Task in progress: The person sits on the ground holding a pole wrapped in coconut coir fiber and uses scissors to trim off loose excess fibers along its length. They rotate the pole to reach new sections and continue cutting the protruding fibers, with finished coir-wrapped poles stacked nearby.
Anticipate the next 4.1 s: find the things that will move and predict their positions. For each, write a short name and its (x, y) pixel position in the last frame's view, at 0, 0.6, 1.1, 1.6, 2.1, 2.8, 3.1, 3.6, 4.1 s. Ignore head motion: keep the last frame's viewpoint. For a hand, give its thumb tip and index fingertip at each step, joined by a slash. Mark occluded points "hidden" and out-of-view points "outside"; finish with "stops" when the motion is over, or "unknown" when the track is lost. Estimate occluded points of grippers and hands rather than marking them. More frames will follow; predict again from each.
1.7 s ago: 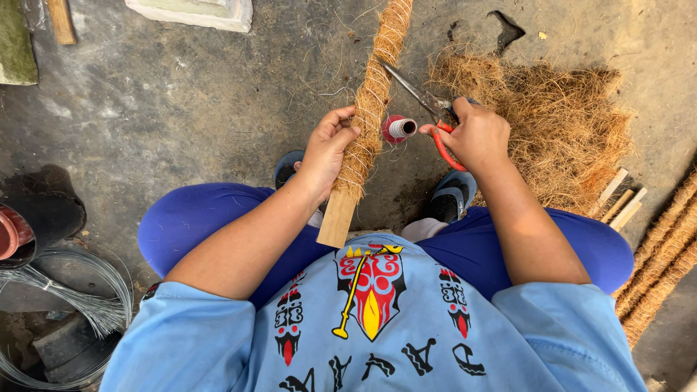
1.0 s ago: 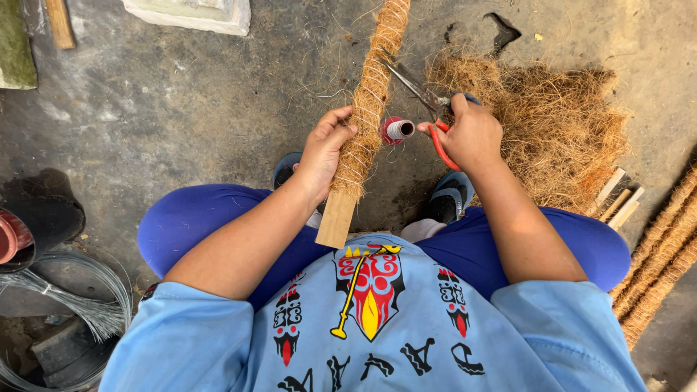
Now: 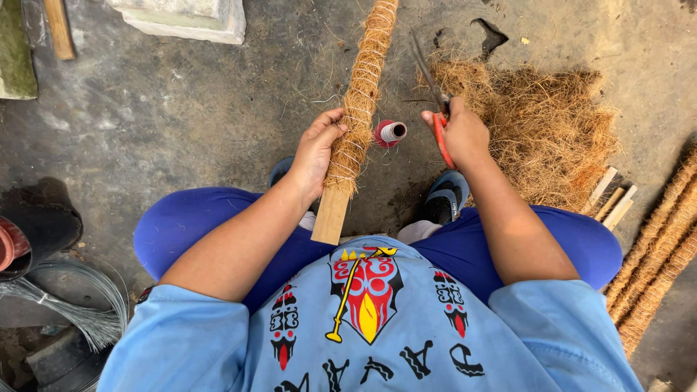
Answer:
coir-wrapped wooden pole: (359, 103) (358, 101) (359, 105) (358, 102) (353, 98) (353, 91) (360, 93) (348, 90) (337, 79)
large red-and-black-handled scissors: (440, 100) (422, 81) (430, 91) (436, 87) (431, 86) (426, 79) (446, 93) (428, 133) (419, 126)
left hand: (343, 125)/(346, 110) (344, 130)/(345, 113) (345, 128)/(347, 112) (340, 121)/(344, 105) (335, 112)/(341, 97) (346, 137)/(337, 101) (353, 120)/(349, 92) (329, 102)/(339, 77) (279, 58)/(336, 59)
right hand: (419, 113)/(449, 115) (403, 97)/(445, 85) (410, 112)/(448, 85) (413, 108)/(453, 90) (410, 107)/(452, 92) (407, 103)/(448, 82) (426, 115)/(464, 102) (414, 169)/(447, 127) (403, 164)/(442, 111)

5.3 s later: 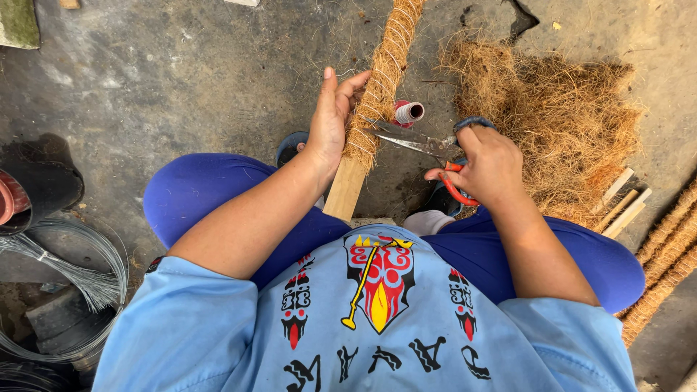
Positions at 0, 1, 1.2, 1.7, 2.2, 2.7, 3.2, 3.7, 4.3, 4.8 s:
coir-wrapped wooden pole: (379, 96) (374, 101) (372, 99) (370, 92) (370, 81) (373, 83) (374, 76) (377, 78) (370, 79) (387, 88)
large red-and-black-handled scissors: (441, 150) (433, 151) (441, 149) (429, 140) (452, 131) (437, 134) (447, 130) (437, 145) (425, 142) (426, 144)
left hand: (326, 70)/(375, 73) (355, 100)/(364, 84) (354, 97)/(363, 81) (350, 92)/(360, 75) (350, 77)/(360, 62) (353, 82)/(361, 66) (357, 76)/(368, 50) (358, 76)/(370, 53) (354, 56)/(385, 61) (368, 76)/(402, 96)
right hand: (423, 178)/(465, 145) (414, 178)/(454, 157) (421, 174)/(462, 156) (408, 169)/(446, 132) (426, 164)/(465, 124) (415, 164)/(458, 138) (423, 165)/(461, 127) (412, 173)/(454, 131) (404, 174)/(438, 137) (407, 177)/(442, 134)

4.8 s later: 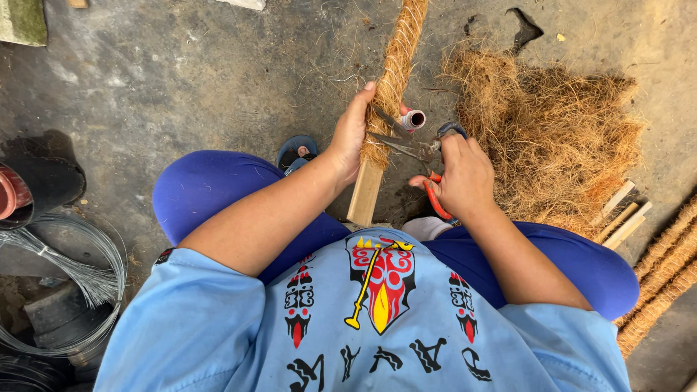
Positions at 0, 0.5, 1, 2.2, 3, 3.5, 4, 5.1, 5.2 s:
coir-wrapped wooden pole: (388, 96) (385, 97) (387, 95) (394, 100) (393, 99) (416, 105) (414, 111) (411, 100) (407, 90)
large red-and-black-handled scissors: (425, 152) (445, 158) (440, 152) (439, 170) (446, 170) (481, 136) (462, 134) (462, 129) (482, 126)
left hand: (369, 83)/(402, 104) (368, 78)/(397, 88) (368, 78)/(399, 86) (373, 82)/(404, 94) (380, 83)/(401, 101) (426, 128)/(417, 108) (422, 147)/(413, 122) (421, 121)/(413, 105) (413, 99)/(408, 98)
right hand: (404, 186)/(440, 144) (421, 181)/(459, 155) (417, 180)/(456, 143) (422, 195)/(463, 172) (426, 192)/(462, 173) (459, 155)/(493, 138) (443, 160)/(482, 131) (445, 151)/(486, 144) (457, 136)/(494, 135)

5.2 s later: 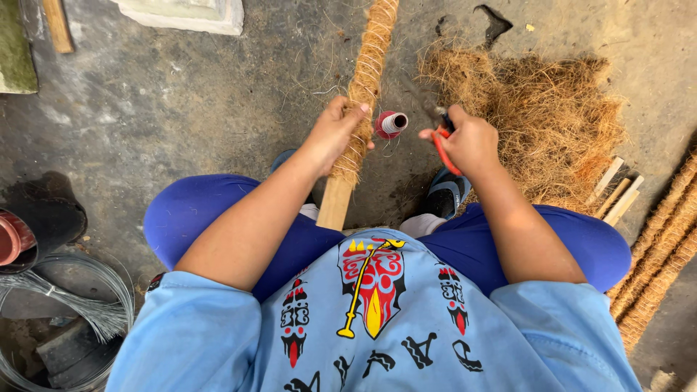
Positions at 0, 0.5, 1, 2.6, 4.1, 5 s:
coir-wrapped wooden pole: (363, 100) (428, 94) (531, 59) outside outside outside
large red-and-black-handled scissors: (439, 122) (544, 84) (634, 68) outside (483, 240) (570, 200)
loose clump of golden coir fiber: hidden (595, 259) (595, 259) (595, 259) (595, 259) (693, 161)
left hand: (369, 108)/(366, 106) (439, 119)/(438, 96) (495, 121)/(496, 79) outside outside outside
right hand: (417, 134)/(452, 129) (513, 47)/(492, 67) (570, 28)/(577, 37) outside (463, 229)/(457, 247) (577, 205)/(597, 212)

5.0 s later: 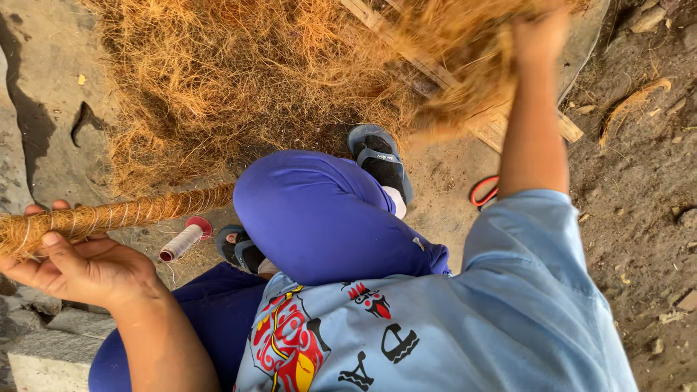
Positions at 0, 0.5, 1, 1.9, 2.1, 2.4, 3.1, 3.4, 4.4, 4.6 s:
coir-wrapped wooden pole: (93, 218) (124, 198) (132, 200) (131, 110) (155, 70) (156, 46) (162, 3) (159, 0) outside outside
small light-blue-handled scissors: hidden (486, 78) (486, 78) (449, 88) outside (83, 13) outside outside outside outside
loose clump of golden coir fiber: (479, 54) outside outside stops
left hand: (50, 232)/(3, 235) (62, 217)/(71, 219) (61, 218)/(69, 210) (140, 109)/(102, 92) (152, 61)/(135, 42) (152, 40)/(150, 19) (205, 31)/(193, 14) (189, 22)/(185, 8) (194, 22)/(200, 29) (196, 22)/(201, 32)

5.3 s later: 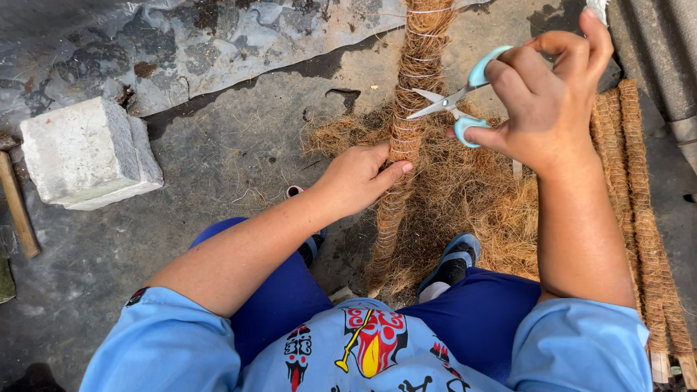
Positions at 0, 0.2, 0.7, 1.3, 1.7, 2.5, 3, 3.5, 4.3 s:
coir-wrapped wooden pole: (411, 122) (414, 122) (403, 120) (408, 120) (404, 120) (407, 116) (402, 112) (402, 110) (414, 97)
small light-blue-handled scissors: (457, 102) (451, 103) (486, 77) (460, 87) (436, 106) (439, 91) (449, 63) (442, 63) outside
left hand: (410, 167)/(399, 164) (411, 168)/(393, 170) (402, 162)/(383, 164) (406, 166)/(396, 164) (399, 165)/(395, 163) (404, 164)/(395, 163) (401, 158)/(393, 163) (401, 161)/(396, 160) (408, 153)/(403, 152)
right hand: (456, 135)/(497, 78) (456, 138)/(497, 89) (459, 117)/(514, 66) (430, 115)/(480, 83) (420, 134)/(430, 85) (417, 116)/(422, 77) (422, 93)/(435, 88) (417, 94)/(425, 76) (450, 11)/(452, 12)

